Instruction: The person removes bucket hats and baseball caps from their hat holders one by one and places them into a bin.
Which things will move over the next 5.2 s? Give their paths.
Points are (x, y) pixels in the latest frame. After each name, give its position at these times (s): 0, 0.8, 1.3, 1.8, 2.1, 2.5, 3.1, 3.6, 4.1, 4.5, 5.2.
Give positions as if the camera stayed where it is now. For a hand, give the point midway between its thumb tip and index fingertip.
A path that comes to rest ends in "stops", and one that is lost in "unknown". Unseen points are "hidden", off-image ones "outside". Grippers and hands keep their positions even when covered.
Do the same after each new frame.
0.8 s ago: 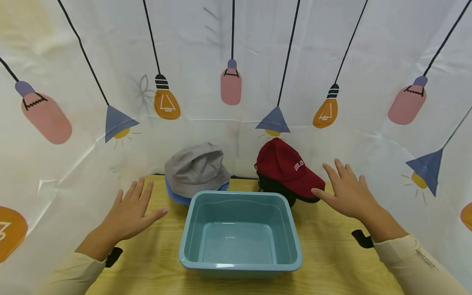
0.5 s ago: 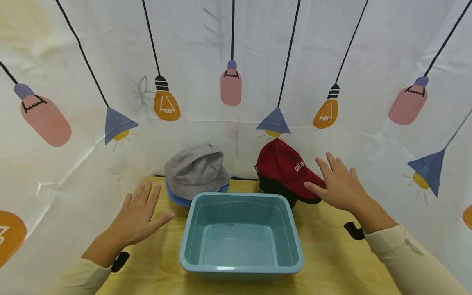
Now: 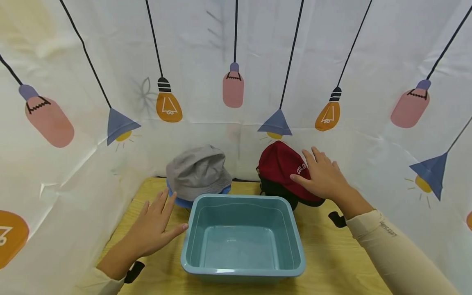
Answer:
red baseball cap: (285, 170) (285, 170) (285, 170) (283, 168) (284, 168) (285, 167) (286, 163) (284, 158) (280, 157) (278, 160) (270, 167)
left hand: (179, 211) (205, 224) unknown
right hand: (300, 163) (285, 158) (282, 156) (285, 156) (285, 156) (286, 155) (290, 150) (291, 146) (287, 146) (284, 148) (277, 157)

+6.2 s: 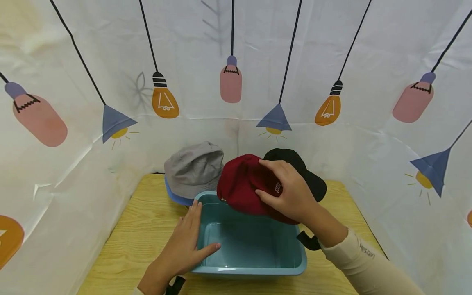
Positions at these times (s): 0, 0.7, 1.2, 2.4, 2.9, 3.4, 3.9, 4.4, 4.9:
red baseball cap: (252, 188) (244, 204) (241, 216) (239, 231) (238, 238) (237, 242) (237, 244) stops
right hand: (259, 179) (248, 196) (242, 209) (232, 222) (230, 228) (229, 233) (229, 238) (236, 247) (238, 246)

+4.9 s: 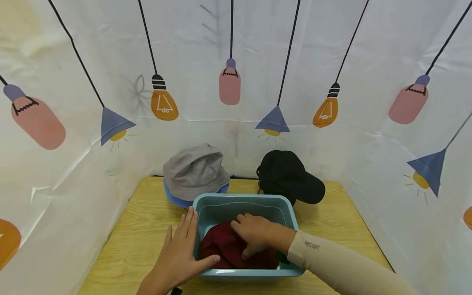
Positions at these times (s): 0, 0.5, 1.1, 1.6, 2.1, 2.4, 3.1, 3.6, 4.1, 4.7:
right hand: (238, 248) (236, 237) (239, 215) (244, 199) (259, 179) (265, 175) (278, 166) (283, 164) stops

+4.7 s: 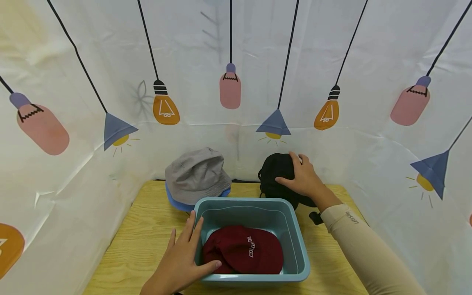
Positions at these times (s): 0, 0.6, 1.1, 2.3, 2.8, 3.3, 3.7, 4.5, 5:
black baseball cap: (285, 178) (286, 178) (286, 178) (288, 178) (289, 175) (289, 172) (289, 169) (287, 166) (278, 169)
right hand: (285, 166) (287, 166) (289, 166) (291, 164) (293, 160) (295, 156) (298, 152) (296, 148) (286, 154)

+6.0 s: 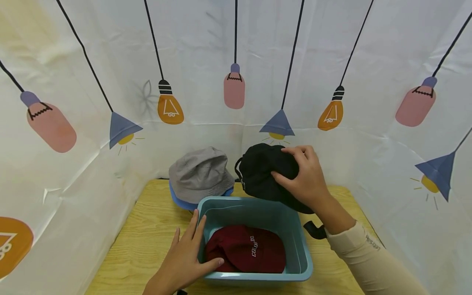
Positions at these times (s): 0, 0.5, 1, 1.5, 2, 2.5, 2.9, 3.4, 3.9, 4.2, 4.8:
black baseball cap: (272, 175) (264, 183) (255, 193) (250, 205) (247, 213) (244, 223) (242, 231) (243, 237) (242, 239) (242, 241) (242, 244)
right hand: (279, 163) (271, 171) (261, 181) (253, 194) (249, 201) (244, 211) (242, 219) (239, 222) (236, 225) (235, 227) (236, 234)

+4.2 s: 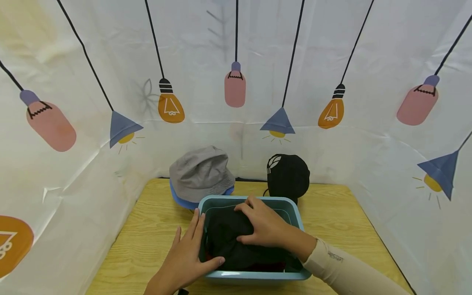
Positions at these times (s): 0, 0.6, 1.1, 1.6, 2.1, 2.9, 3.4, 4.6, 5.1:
right hand: (236, 227) (237, 234) (237, 240) (237, 241) (234, 250) (229, 261) (227, 263) (235, 240) (245, 216)

